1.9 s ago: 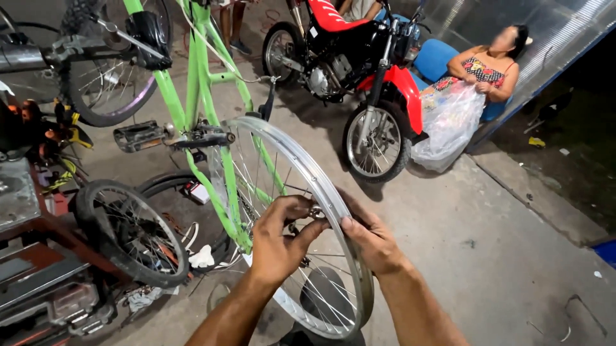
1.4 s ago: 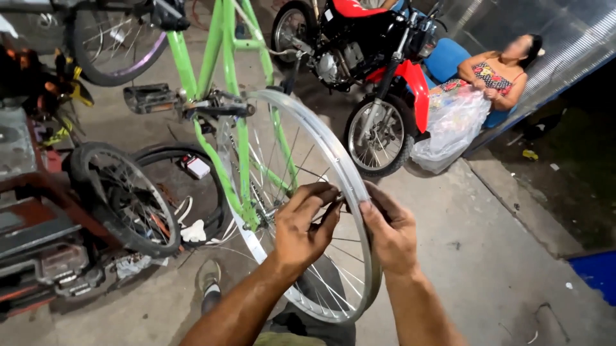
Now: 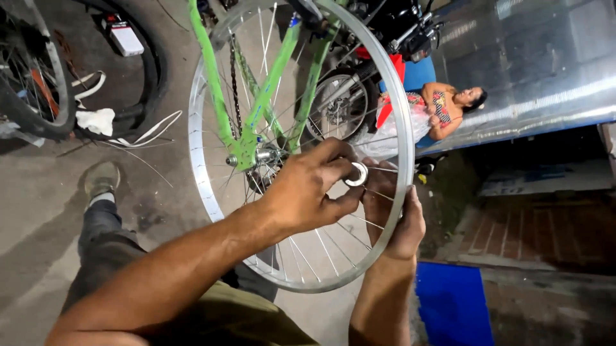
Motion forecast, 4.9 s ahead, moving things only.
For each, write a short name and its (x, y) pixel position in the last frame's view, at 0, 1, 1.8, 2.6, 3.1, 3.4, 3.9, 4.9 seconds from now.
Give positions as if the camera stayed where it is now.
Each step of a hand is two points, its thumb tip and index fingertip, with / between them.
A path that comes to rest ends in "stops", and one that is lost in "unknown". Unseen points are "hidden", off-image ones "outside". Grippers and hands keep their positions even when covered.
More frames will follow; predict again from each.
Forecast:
round metal spoke wrench: (355, 174) hidden (371, 143) (377, 161) (378, 162) (383, 160) (381, 163) (379, 170)
silver bicycle wheel without tire: (294, 149) (313, 154) (302, 157) (314, 166) (297, 161) (293, 161) stops
left hand: (360, 191)/(352, 179) outside (374, 158)/(375, 135) (384, 181)/(383, 142) (384, 183)/(377, 151) (378, 169)/(379, 143) (382, 183)/(381, 169) (384, 195)/(390, 151)
right hand: (413, 189)/(383, 161) (401, 202)/(372, 171) (396, 189)/(385, 159) (398, 198)/(402, 146) (387, 207)/(411, 158) (392, 206)/(414, 152) (387, 199)/(409, 155) (389, 213)/(405, 164)

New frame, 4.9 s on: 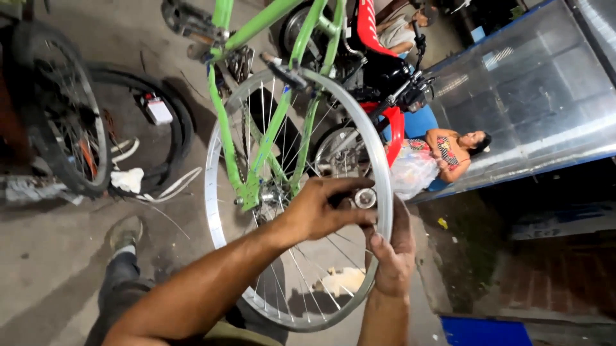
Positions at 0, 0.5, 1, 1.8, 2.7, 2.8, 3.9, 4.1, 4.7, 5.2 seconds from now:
round metal spoke wrench: (365, 198) (351, 211) (343, 231) (365, 197) (365, 198) (368, 202) (357, 204) (357, 206) (355, 202) (346, 200)
silver bicycle wheel without tire: (291, 199) (308, 200) (306, 202) (290, 193) (300, 194) (301, 195) (304, 198) (303, 201) (310, 205) (318, 205)
left hand: (370, 219)/(374, 182) (354, 226)/(359, 210) (349, 243)/(347, 218) (368, 212)/(373, 183) (368, 208)/(369, 201) (367, 213)/(371, 205) (360, 216)/(353, 197) (354, 212)/(351, 208) (359, 211)/(359, 202) (345, 213)/(343, 204)
right hand: (377, 236)/(391, 193) (359, 261)/(360, 213) (373, 237)/(372, 209) (372, 238)/(376, 197) (363, 232)/(388, 194) (367, 233)/(386, 190) (364, 241)/(387, 190) (359, 239)/(383, 195) (360, 241)/(376, 197) (370, 243)/(374, 192)

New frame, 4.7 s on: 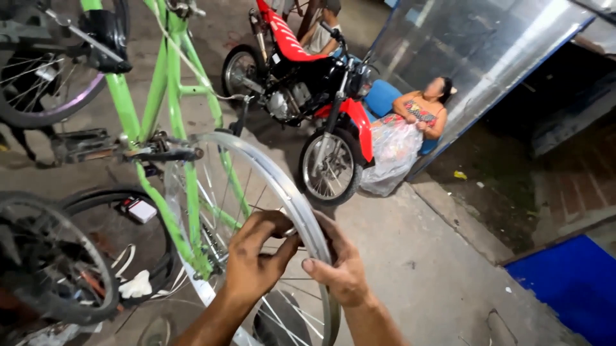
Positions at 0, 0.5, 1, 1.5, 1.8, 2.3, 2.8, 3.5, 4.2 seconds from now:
round metal spoke wrench: (287, 229) (281, 230) (279, 232) (273, 222) (260, 229) (271, 206) (285, 195) (283, 198) (279, 205)
silver bicycle wheel without tire: (245, 252) (245, 252) (240, 250) (241, 250) (237, 250) (233, 250) (231, 247) (229, 250) (225, 250)
left hand: (295, 235)/(288, 227) (285, 242)/(281, 234) (286, 243)/(278, 236) (274, 238)/(269, 235) (269, 236)/(258, 232) (284, 219)/(269, 199) (280, 207)/(285, 190) (278, 209)/(285, 191) (287, 217)/(270, 200)
right hand: (305, 264)/(310, 212) (305, 264)/(300, 210) (306, 264)/(302, 213) (305, 263)/(292, 217) (311, 267)/(295, 222) (323, 281)/(308, 240) (321, 281)/(309, 239) (322, 285)/(310, 238) (321, 291)/(307, 242)

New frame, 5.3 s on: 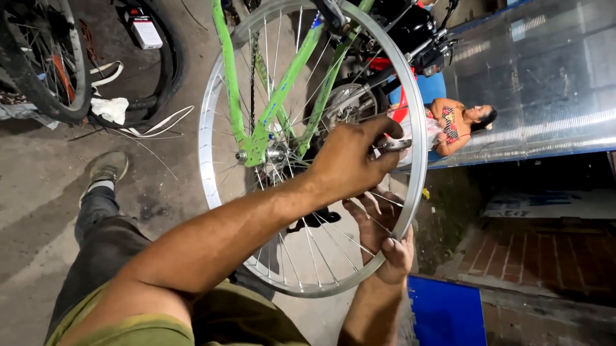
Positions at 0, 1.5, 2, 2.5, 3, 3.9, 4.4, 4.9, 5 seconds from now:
round metal spoke wrench: (395, 144) (363, 200) (361, 205) (322, 227) (279, 229) (316, 231) (374, 190) (391, 190) (392, 190)
silver bicycle wheel without tire: (300, 151) (314, 153) (338, 160) (301, 151) (315, 158) (337, 156) (304, 140) stops
left hand: (404, 155)/(399, 126) (370, 220)/(369, 187) (370, 223)/(372, 193) (323, 245)/(331, 218) (289, 243)/(293, 214) (319, 252)/(326, 222) (374, 209)/(388, 170) (391, 212)/(397, 180) (392, 209)/(402, 185)
right hand: (386, 242)/(390, 199) (364, 247)/(375, 211) (362, 244)/(388, 184) (291, 266)/(343, 255) (300, 273)/(310, 246) (367, 247)/(376, 197) (381, 245)/(388, 196) (382, 242)/(382, 208) (383, 243)/(392, 207)

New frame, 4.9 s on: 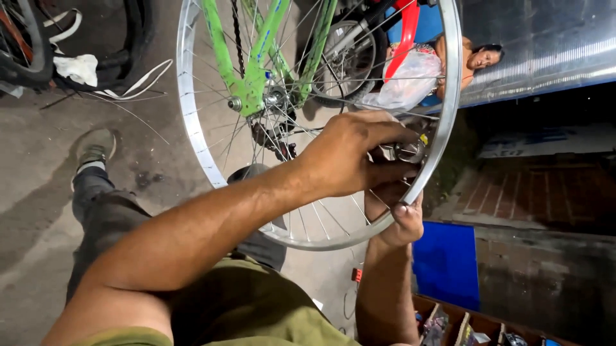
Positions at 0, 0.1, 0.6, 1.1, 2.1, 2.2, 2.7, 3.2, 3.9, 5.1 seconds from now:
round metal spoke wrench: (410, 151) (412, 150) (421, 153) (413, 150) (406, 152) (405, 151) (408, 143) (405, 152) (406, 147) (434, 128)
silver bicycle wheel without tire: (303, 96) (304, 95) (306, 98) (304, 95) (304, 95) (302, 94) (299, 94) (296, 90) (299, 91) (316, 85)
left hand: (410, 175)/(417, 139) (412, 172)/(422, 144) (410, 159)/(424, 152) (413, 164)/(397, 153) (406, 170)/(411, 138) (404, 164)/(415, 135) (384, 144)/(406, 124) (394, 161)/(412, 133) (401, 159)/(415, 129) (446, 116)/(425, 127)
right hand: (397, 205)/(396, 168) (396, 205)/(405, 167) (391, 207)/(444, 150) (388, 204)/(439, 151) (384, 202)/(433, 150) (385, 202)/(434, 150) (385, 204)/(426, 151) (387, 197)/(437, 147) (393, 197)/(442, 143) (415, 201)/(392, 191)

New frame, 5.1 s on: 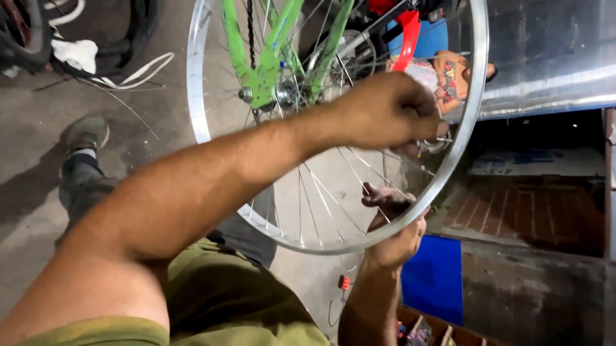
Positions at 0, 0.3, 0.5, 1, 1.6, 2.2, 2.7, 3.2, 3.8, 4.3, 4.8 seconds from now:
round metal spoke wrench: (436, 142) (455, 123) (456, 84) outside (407, 19) (435, 84) (425, 81) (431, 85) (422, 82) (426, 78) (420, 75)
silver bicycle wheel without tire: (322, 91) (333, 91) (329, 88) (313, 90) (301, 89) (302, 97) (304, 92) (301, 99) (298, 97) (296, 92) (293, 97)
left hand: (449, 131)/(428, 140) (449, 128)/(449, 120) (446, 93)/(448, 77) outside (426, 21)/(415, 8) (430, 99)/(433, 83) (420, 108)/(426, 76) (415, 108)/(417, 96) (416, 113)/(412, 95) (419, 91)/(427, 65) (413, 98)/(416, 59)
right hand: (411, 212)/(390, 200) (426, 206)/(392, 210) (458, 163)/(408, 173) (463, 62)/(417, 74) (466, 73)/(426, 76) (461, 80)/(445, 66) (459, 83)/(447, 77) (455, 89)/(447, 77) (454, 85)/(456, 59) (452, 84)/(449, 64) (452, 82)/(452, 52)

